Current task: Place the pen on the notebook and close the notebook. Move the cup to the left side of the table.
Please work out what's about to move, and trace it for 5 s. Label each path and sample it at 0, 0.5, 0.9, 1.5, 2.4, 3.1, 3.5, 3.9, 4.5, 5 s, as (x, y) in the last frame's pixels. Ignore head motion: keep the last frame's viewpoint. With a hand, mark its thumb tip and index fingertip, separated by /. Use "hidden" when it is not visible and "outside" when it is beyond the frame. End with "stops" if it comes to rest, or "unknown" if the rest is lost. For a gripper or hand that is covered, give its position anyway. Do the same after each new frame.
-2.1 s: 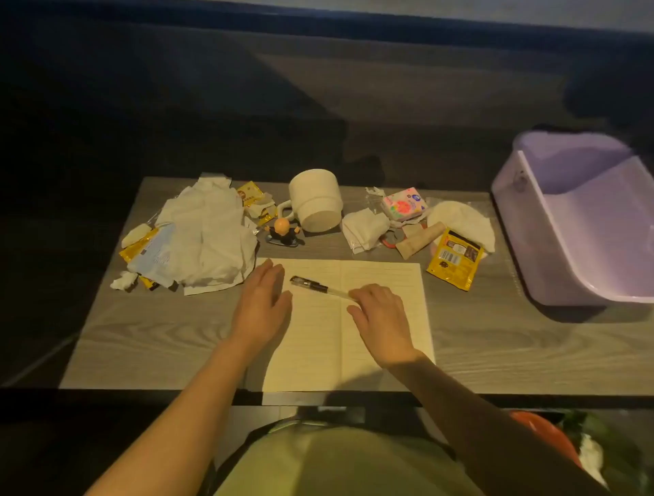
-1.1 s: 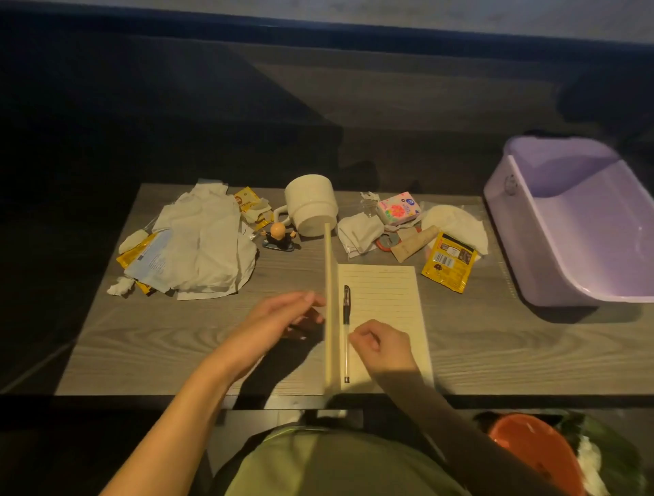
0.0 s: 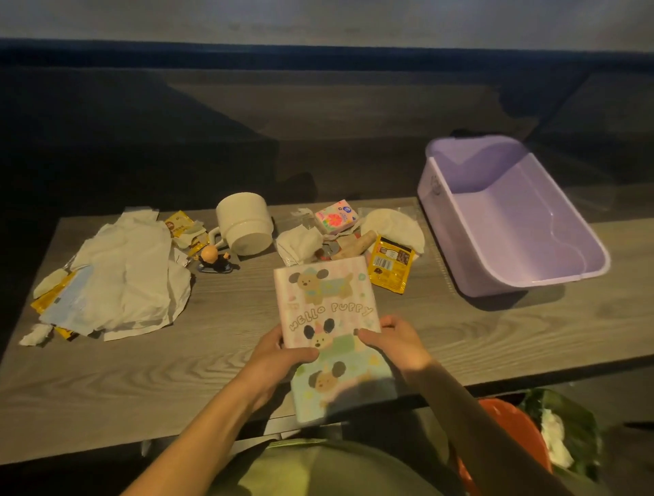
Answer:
puppy cover notebook: (333, 337) (441, 339) (431, 327) (421, 318) (372, 279) stops
white mug: (244, 223) (244, 223) (244, 223) (244, 223) (244, 223) (241, 217) (184, 195) (64, 342) outside outside
left hand: (318, 356)/(312, 330) (418, 347)/(416, 327) (401, 336)/(393, 325) (392, 320)/(372, 318) (190, 252)/(200, 256) (195, 220)/(202, 218) (127, 171)/(152, 186) (34, 333)/(59, 366) outside outside
right hand: (356, 336)/(368, 330) (453, 333)/(457, 327) (443, 326)/(445, 322) (437, 314)/(448, 305) (254, 228)/(268, 217) (216, 215)/(269, 186) (159, 213)/(205, 140) (58, 396)/(38, 300) (20, 466)/outside outside

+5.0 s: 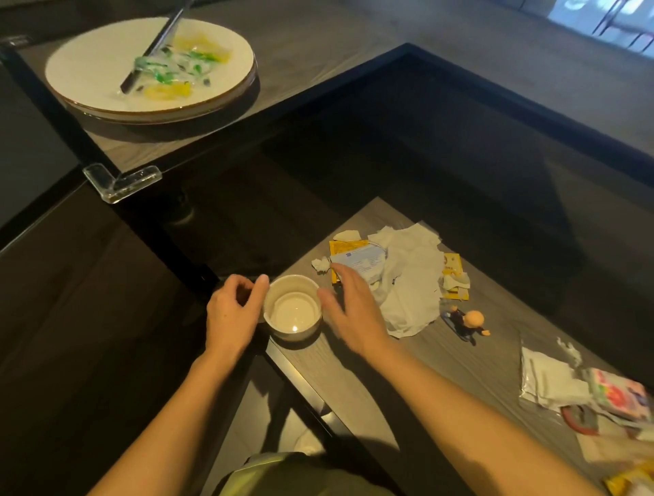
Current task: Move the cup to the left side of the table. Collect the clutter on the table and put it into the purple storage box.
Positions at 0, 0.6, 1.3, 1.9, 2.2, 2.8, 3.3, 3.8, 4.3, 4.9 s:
wet wipes pack: (360, 262) (363, 271) (367, 268) (312, 256) (321, 258) (351, 281) (379, 292) (433, 310) (458, 332) (438, 323)
yellow snack packet: (346, 248) (346, 248) (346, 248) (353, 264) (372, 247) (347, 289) (376, 299) (429, 319) (459, 339) (439, 330)
small bald figurine: (467, 324) (467, 324) (467, 324) (467, 324) (467, 324) (467, 324) (460, 318) (491, 308) (453, 323) (435, 315)
left hand: (264, 276)/(256, 289) (335, 249)/(342, 246) (367, 268)/(366, 259) (313, 244)/(309, 239) (324, 245)/(318, 238) (358, 271)/(369, 267) (388, 294)/(394, 285) (442, 287)/(451, 296) (470, 340)/(475, 327) (451, 330)/(458, 319)
right hand: (315, 286)/(329, 260) (355, 291)/(352, 259) (404, 229)/(390, 231) (336, 286)/(345, 266) (399, 233)/(385, 238) (360, 252)/(357, 247) (444, 321)/(453, 302) (485, 290)/(490, 279) (505, 272)/(498, 266) (456, 315)/(454, 301)

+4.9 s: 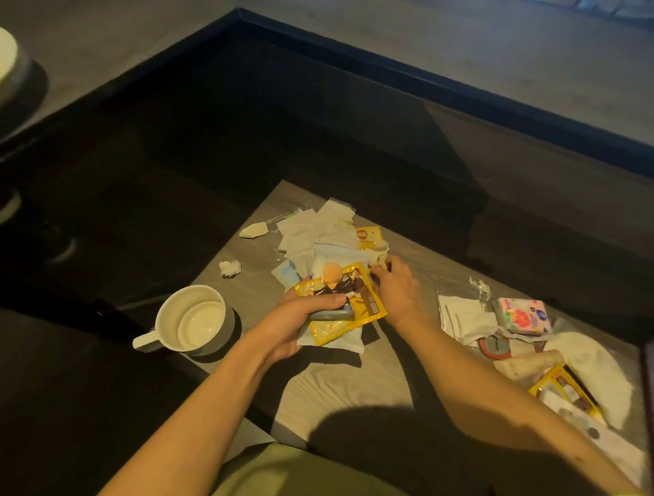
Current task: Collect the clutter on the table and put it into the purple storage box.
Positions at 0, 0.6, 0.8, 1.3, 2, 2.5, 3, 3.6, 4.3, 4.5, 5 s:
wet wipes pack: (335, 299) (333, 302) (331, 305) (331, 308) (363, 323) (381, 344) (401, 329) (427, 330) (512, 356) (587, 371) outside
yellow snack packet: (341, 304) (338, 308) (333, 311) (333, 312) (358, 342) (368, 365) (386, 352) (410, 351) (496, 385) (576, 408) outside
small bald figurine: (332, 291) (328, 294) (327, 297) (326, 299) (360, 330) hidden hidden hidden hidden hidden hidden
yellow snack packet: (371, 241) (387, 287) (388, 305) (409, 302) (401, 315) (390, 340) (409, 325) (435, 327) (517, 359) (596, 376) outside
pink floral tissue pack: (523, 316) (523, 316) (523, 316) (523, 316) (523, 316) (523, 316) (523, 314) (512, 324) (535, 354) (616, 377) outside
small crumpled paper scrap: hidden (396, 274) (415, 280) stops
left hand: (347, 302)/(354, 289) (340, 307)/(348, 291) (340, 310)/(348, 293) (340, 311)/(346, 296) (370, 309)/(383, 304) (391, 343)/(397, 327) (405, 324)/(415, 319) (431, 329)/(442, 323) (531, 369)/(538, 353) (618, 384)/(635, 381) outside
right hand: (373, 281)/(371, 268) (378, 302)/(398, 273) (379, 317)/(411, 271) (409, 309)/(422, 277) (404, 318)/(405, 295) (396, 336)/(402, 312) (528, 333)/(542, 313) (500, 335)/(525, 308) (550, 329)/(562, 331) (648, 354)/outside outside

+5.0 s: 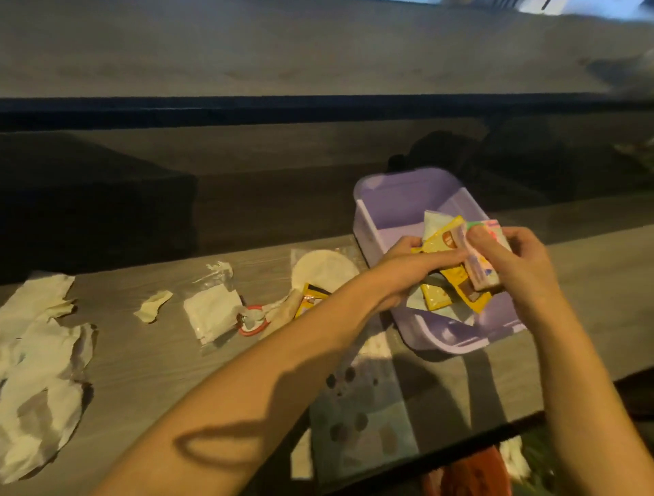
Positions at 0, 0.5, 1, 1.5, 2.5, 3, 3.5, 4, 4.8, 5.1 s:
wet wipes pack: (441, 270) (439, 301) hidden hidden hidden hidden hidden hidden hidden hidden
yellow snack packet: (436, 294) (440, 306) (439, 315) (439, 324) (439, 324) hidden hidden hidden hidden hidden
yellow snack packet: (458, 264) (458, 295) (444, 296) (430, 296) stops
pink floral tissue pack: (482, 253) (472, 284) (473, 307) stops
yellow snack packet: (312, 300) (312, 300) (306, 305) (301, 311) (248, 307) (189, 340) (211, 345) (202, 348) (162, 355) (159, 355)
beige tube: (284, 313) (284, 313) (284, 313) (284, 313) (278, 317) (274, 320) (212, 334) (198, 352) (150, 373) (151, 375)
red hair tie with tag: (252, 320) (252, 320) (252, 320) (252, 320) (252, 320) (252, 320) hidden hidden (246, 321) (244, 332)
left hand: (474, 256)/(447, 248) (469, 273)/(441, 263) (387, 241)/(391, 224) (277, 286)/(280, 272) (263, 304)/(263, 294) (190, 327)/(205, 323) (196, 307)/(234, 315) (207, 349)/(221, 334) (156, 363)/(182, 337) (161, 350)/(175, 338)
right hand: (471, 224)/(484, 227) (466, 253)/(472, 269) (421, 243)/(420, 239) (314, 296)/(306, 294) (240, 274)/(240, 270) (267, 302)/(281, 277) (197, 327)/(209, 293) (202, 329)/(198, 321) (258, 333)/(259, 307) (246, 317)/(258, 271)

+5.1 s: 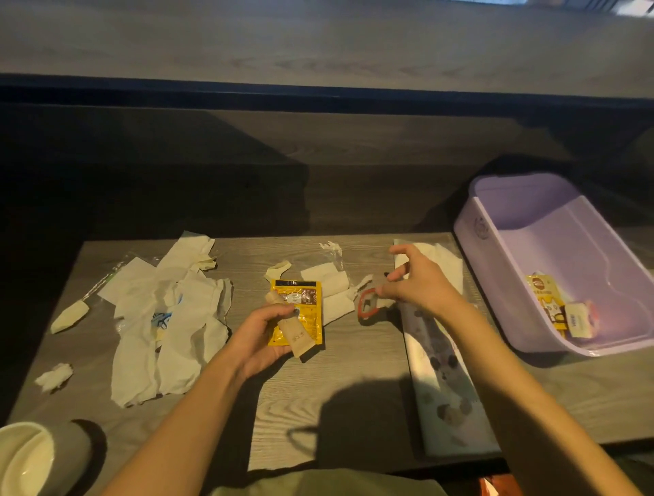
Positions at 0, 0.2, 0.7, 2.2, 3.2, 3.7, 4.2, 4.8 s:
yellow snack packet: (296, 312) (303, 315) (300, 334) (251, 312) (294, 312) (289, 313) (250, 319) hidden
beige tube: (292, 327) (300, 331) (289, 348) (245, 331) hidden hidden hidden hidden
red hair tie with tag: (370, 304) (345, 295) (294, 341) (251, 322) (279, 341) (272, 343) (239, 348) hidden
clear bag of white pads: (325, 280) (325, 280) (318, 279) (322, 251) (304, 317) (298, 320) (265, 323) (296, 358)
round white pad in clear wrapper: (429, 268) (429, 268) (429, 268) (429, 268) (425, 273) (380, 259) (321, 279) (273, 309)
small folded white tissue: (447, 265) (447, 265) (447, 265) (447, 265) (447, 265) (389, 251) (372, 260) (340, 275)
left hand: (298, 309)/(309, 300) (300, 297)/(317, 300) (302, 339)/(310, 321) (254, 308)/(259, 298) (304, 312)/(313, 301) (294, 317)/(301, 304) (261, 315)/(264, 301) (236, 300)/(275, 286)
right hand: (374, 290)/(383, 252) (359, 286)/(359, 268) (317, 292)/(316, 289) (320, 228)/(319, 235) (390, 285)/(392, 268) (379, 273)/(370, 256) (343, 264)/(336, 242) (316, 304)/(312, 289)

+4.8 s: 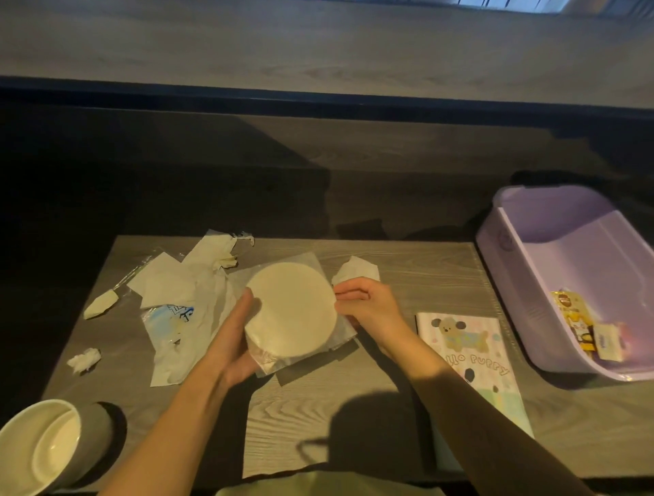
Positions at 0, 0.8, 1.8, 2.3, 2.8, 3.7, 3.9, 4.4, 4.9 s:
puppy cover notebook: (474, 380) (474, 380) (474, 380) (475, 395) (503, 406) (471, 412) stops
clear bag of white pads: (312, 360) (320, 369) (333, 371) (341, 378) (338, 379) (377, 394) hidden hidden hidden
round white pad in clear wrapper: (291, 310) (301, 319) (315, 325) (324, 330) (319, 329) (375, 339) (431, 324) (622, 303) (643, 307)
red coffee stick sachet: hidden (369, 300) (302, 324) (312, 327) (309, 325) (351, 330) (399, 315) (578, 284) (596, 294)
left hand: (257, 298)/(294, 287) (302, 331)/(306, 307) (315, 329)/(320, 312) (320, 337)/(330, 313) (316, 337)/(328, 313) (361, 344)/(374, 319) (413, 324)/(420, 305) (595, 288)/(562, 271) (645, 279)/(597, 264)
right hand: (333, 308)/(330, 293) (361, 285)/(367, 284) (399, 323)/(388, 312) (416, 335)/(427, 306) (458, 324)/(454, 300) (409, 306)/(404, 307) (472, 265)/(442, 295) (603, 287)/(593, 280) (614, 303)/(614, 304)

